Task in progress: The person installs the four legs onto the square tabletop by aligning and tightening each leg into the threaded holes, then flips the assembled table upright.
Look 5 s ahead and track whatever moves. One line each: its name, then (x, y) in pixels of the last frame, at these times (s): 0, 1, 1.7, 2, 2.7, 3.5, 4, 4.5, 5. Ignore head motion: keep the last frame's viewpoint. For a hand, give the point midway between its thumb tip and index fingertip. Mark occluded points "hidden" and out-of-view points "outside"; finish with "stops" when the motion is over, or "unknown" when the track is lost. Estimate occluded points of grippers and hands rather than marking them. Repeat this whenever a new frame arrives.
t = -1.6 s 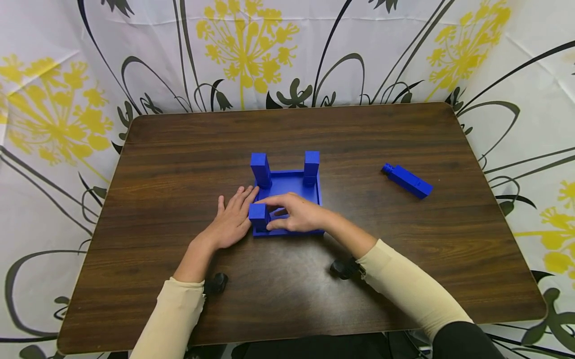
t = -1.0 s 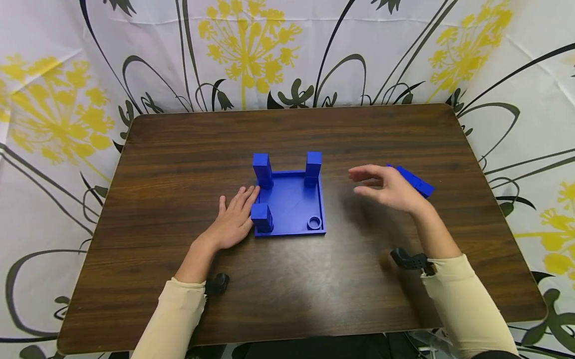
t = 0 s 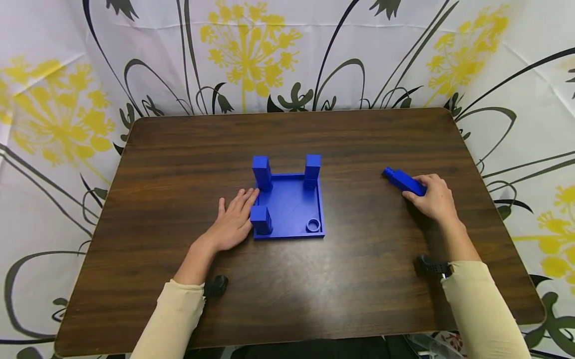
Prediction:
blue threaded table leg: (407, 182) (425, 174) (360, 191) (330, 204) (317, 216) stops
right hand: (396, 187) (413, 173) (347, 188) (315, 202) (302, 216) (303, 212) (301, 215) stops

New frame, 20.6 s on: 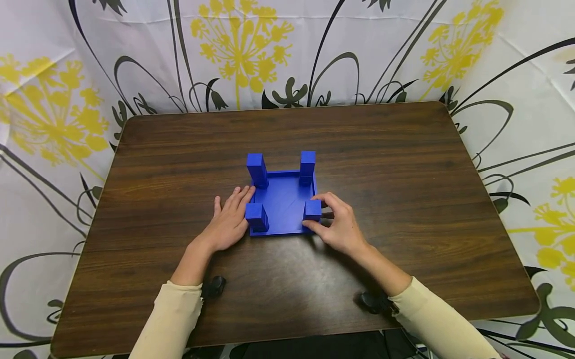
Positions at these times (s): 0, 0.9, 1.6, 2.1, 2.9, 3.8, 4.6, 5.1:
blue square tabletop with attached legs: (284, 202) (284, 202) (283, 201) (281, 198) (283, 199) (281, 199) (279, 190) (286, 184)
blue threaded table leg: (312, 213) (311, 212) (312, 213) (309, 218) (312, 215) (310, 198) (307, 148) (311, 132)
left hand: (240, 202) (240, 193) (241, 194) (240, 189) (240, 189) (237, 189) (241, 198) (242, 194)
right hand: (296, 213) (304, 196) (300, 193) (299, 191) (303, 187) (305, 192) (307, 190) (312, 177)

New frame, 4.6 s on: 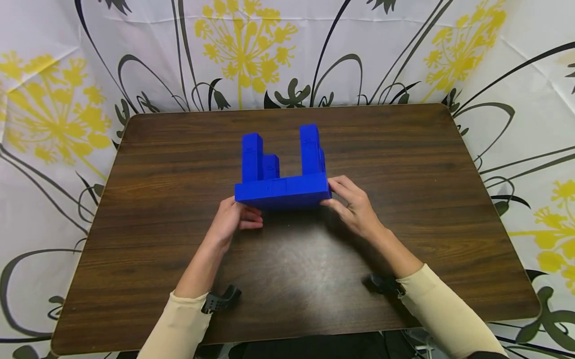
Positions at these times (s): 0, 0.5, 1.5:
blue square tabletop with attached legs: (283, 193) (290, 188) (294, 182)
blue threaded table leg: (311, 151) (315, 135) hidden
right hand: (310, 193) (316, 180) (314, 172)

